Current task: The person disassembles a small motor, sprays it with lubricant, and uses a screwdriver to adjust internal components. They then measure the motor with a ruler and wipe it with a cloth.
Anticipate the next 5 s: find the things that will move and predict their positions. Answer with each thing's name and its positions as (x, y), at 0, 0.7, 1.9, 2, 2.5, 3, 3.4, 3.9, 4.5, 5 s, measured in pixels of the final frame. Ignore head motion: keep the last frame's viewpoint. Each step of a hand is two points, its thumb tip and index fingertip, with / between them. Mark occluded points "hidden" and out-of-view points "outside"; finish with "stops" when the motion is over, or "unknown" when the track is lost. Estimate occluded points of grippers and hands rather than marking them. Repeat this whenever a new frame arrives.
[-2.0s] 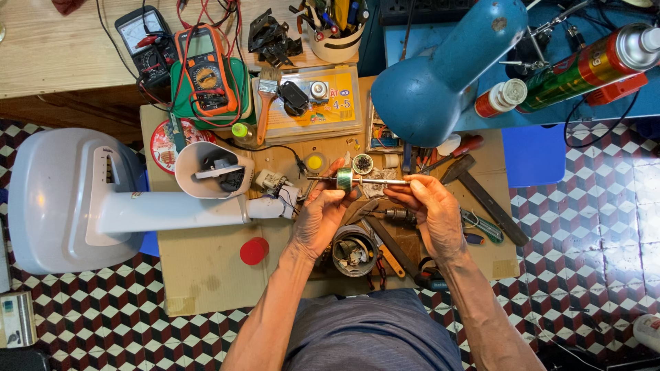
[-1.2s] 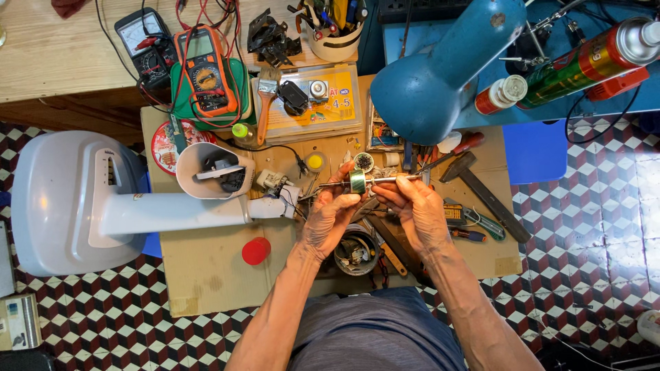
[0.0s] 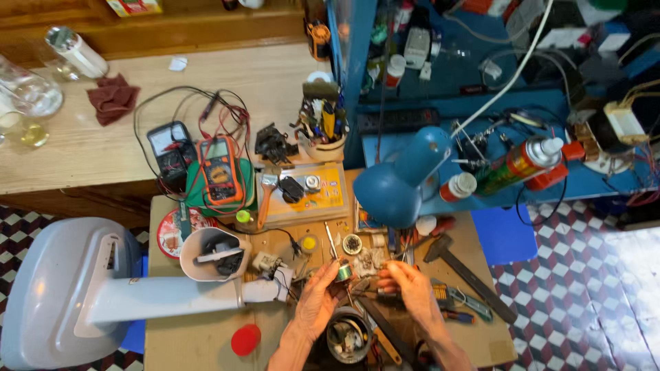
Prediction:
green motor rotor with steel shaft: (342, 272) (293, 255) (309, 254) (319, 258) (321, 270) (284, 260) (276, 254) (274, 241) (283, 242) (286, 242)
left hand: (334, 265)/(341, 260) (279, 250)/(288, 246) (295, 250)/(306, 244) (306, 255)/(316, 249) (308, 269)/(315, 259) (268, 258)/(279, 247) (262, 249)/(273, 241) (259, 236)/(271, 230) (270, 236)/(281, 231) (273, 233)/(281, 232)
right hand: (391, 263)/(381, 262) (308, 145)/(318, 129) (349, 246)/(351, 227) (358, 247)/(357, 232) (347, 252)/(354, 219) (308, 102)/(303, 92) (327, 48)/(330, 42) (325, 65)/(327, 63) (304, 95)/(318, 86) (287, 100)/(310, 83)

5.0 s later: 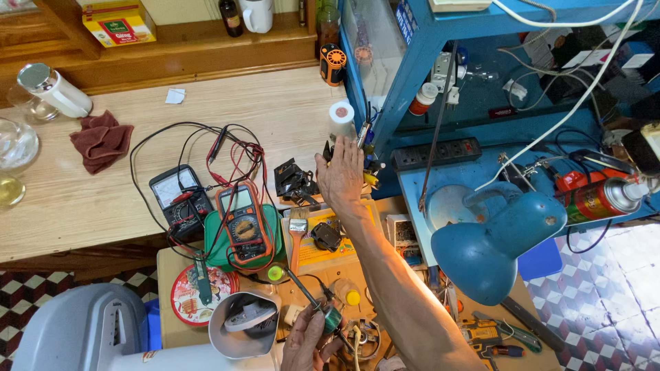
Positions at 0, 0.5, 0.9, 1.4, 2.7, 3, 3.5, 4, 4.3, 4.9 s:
green motor rotor with steel shaft: (330, 318) (324, 316) (326, 312) (316, 311) (341, 311) (336, 309) (336, 318) outside outside outside
steel ruler: hidden hidden hidden hidden hidden (365, 149) (378, 102) (419, 347) (433, 359) (442, 343)
left hand: (317, 312)/(321, 304) (310, 311)/(314, 300) (311, 307)/(316, 296) (300, 307)/(307, 294) (327, 307)/(334, 296) (322, 303)/(330, 293) (322, 317)/(334, 302) outside/(383, 357) outside/(430, 369) (452, 367)/(448, 359)
right hand: (319, 157)/(342, 136) (389, 134)/(389, 124) (383, 122)/(374, 122) (350, 114)/(360, 111) (367, 129)/(368, 131) (370, 129)/(380, 130) (449, 97)/(442, 85) outside outside outside/(474, 367)

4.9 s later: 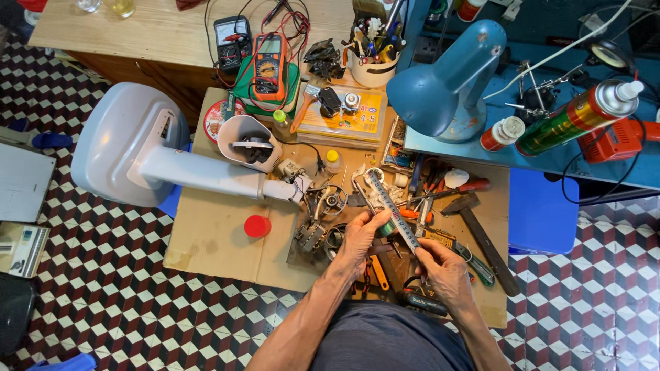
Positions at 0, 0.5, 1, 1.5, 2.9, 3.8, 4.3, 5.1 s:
green motor rotor with steel shaft: (384, 226) (383, 223) (381, 226) (327, 209) (287, 170) (379, 219) (391, 217) (371, 198)
steel ruler: (393, 211) (393, 209) (389, 215) (328, 195) (295, 159) (382, 201) (396, 197) (372, 182)
thin metal ruler strip: hidden hidden (394, 206) (324, 155) hidden hidden hidden hidden
left hand: (385, 211)/(389, 215) (384, 210)/(387, 211) (380, 212)/(383, 213) (323, 196)/(325, 198) (283, 156)/(292, 156) (375, 202)/(381, 206) (386, 201)/(392, 206) (365, 185)/(367, 191)
right hand: (417, 250)/(414, 243) (420, 244)/(416, 237) (418, 244)/(411, 246) (360, 182)/(361, 171) (349, 58)/(381, 35) (418, 231)/(409, 225) (427, 231)/(420, 225) (421, 209)/(418, 202)

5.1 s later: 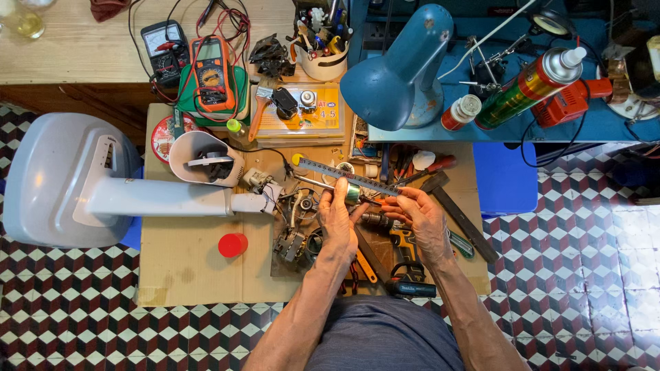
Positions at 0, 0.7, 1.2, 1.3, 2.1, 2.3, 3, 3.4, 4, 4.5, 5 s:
green motor rotor with steel shaft: (351, 194) (345, 199) (344, 200) (343, 201) (344, 203) (344, 203) (347, 206) (351, 206) (353, 205) (349, 207) (346, 207)
steel ruler: (349, 177) (342, 183) (341, 184) (340, 185) (340, 187) (341, 187) (346, 191) (349, 193) (350, 190) (346, 191) (345, 192)
right hand: (402, 197)/(398, 190) (392, 198)/(386, 194) (387, 203)/(383, 191) (385, 206)/(382, 191) (384, 207)/(381, 197) (384, 208)/(382, 197) (386, 209)/(382, 207) (390, 211)/(385, 209) (391, 210)/(386, 208) (388, 210)/(383, 211) (386, 211)/(380, 207)

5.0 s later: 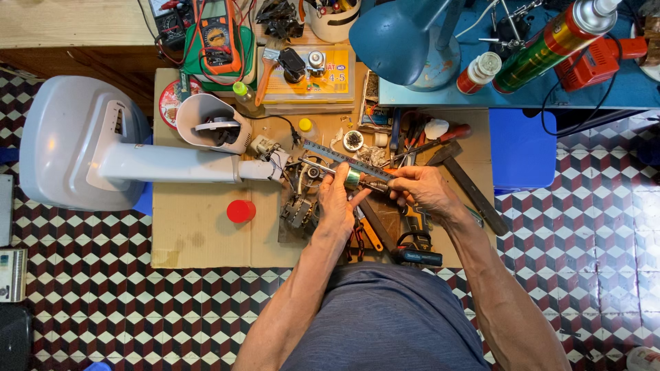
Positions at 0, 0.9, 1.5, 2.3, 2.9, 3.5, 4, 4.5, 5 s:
green motor rotor with steel shaft: (352, 178) (334, 140) (331, 120) (327, 124) (340, 123) (346, 122) (348, 128) (356, 132) (358, 135)
steel ruler: (351, 163) (332, 121) (329, 102) (328, 104) (343, 99) (352, 101) (353, 103) (361, 108) (366, 108)
left hand: (343, 165)/(347, 170) (327, 128)/(331, 129) (322, 107)/(329, 106) (319, 107)/(327, 104) (333, 99)/(345, 105) (341, 101)/(353, 105) (343, 105)/(351, 110) (352, 113)/(360, 118) (353, 112)/(365, 118)
right hand: (393, 182)/(387, 178) (382, 144)/(375, 147) (379, 123)/(371, 124) (381, 129)/(371, 132) (394, 142)/(389, 142) (402, 147)/(395, 148) (406, 148)/(402, 141) (412, 148)/(408, 142) (414, 155)/(410, 148)

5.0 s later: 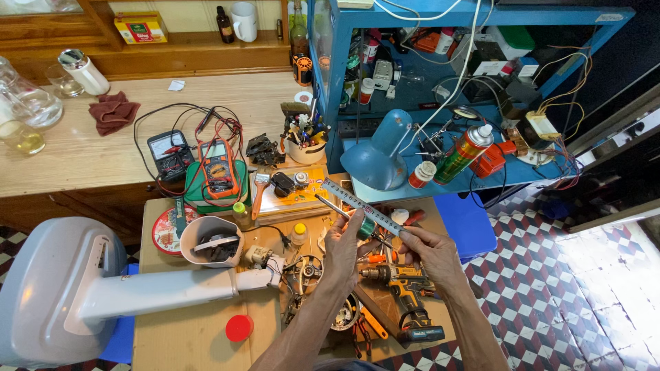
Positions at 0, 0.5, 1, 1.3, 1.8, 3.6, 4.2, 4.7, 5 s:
green motor rotor with steel shaft: (365, 227) (363, 225) (361, 223) (360, 220) (354, 223) hidden hidden hidden (278, 240)
steel ruler: (364, 207) (362, 205) (359, 205) (358, 202) (354, 205) hidden hidden (284, 224) (267, 224)
left hand: (361, 211)/(366, 214) (358, 211)/(358, 212) (356, 210)/(360, 211) (354, 205)/(361, 207) (349, 206)/(353, 205) unknown
right hand: (406, 235)/(400, 231) (404, 234)/(397, 229) (402, 232)/(396, 228) (401, 228)/(394, 224) (392, 229)/(388, 225) (400, 227)/(396, 225) unknown

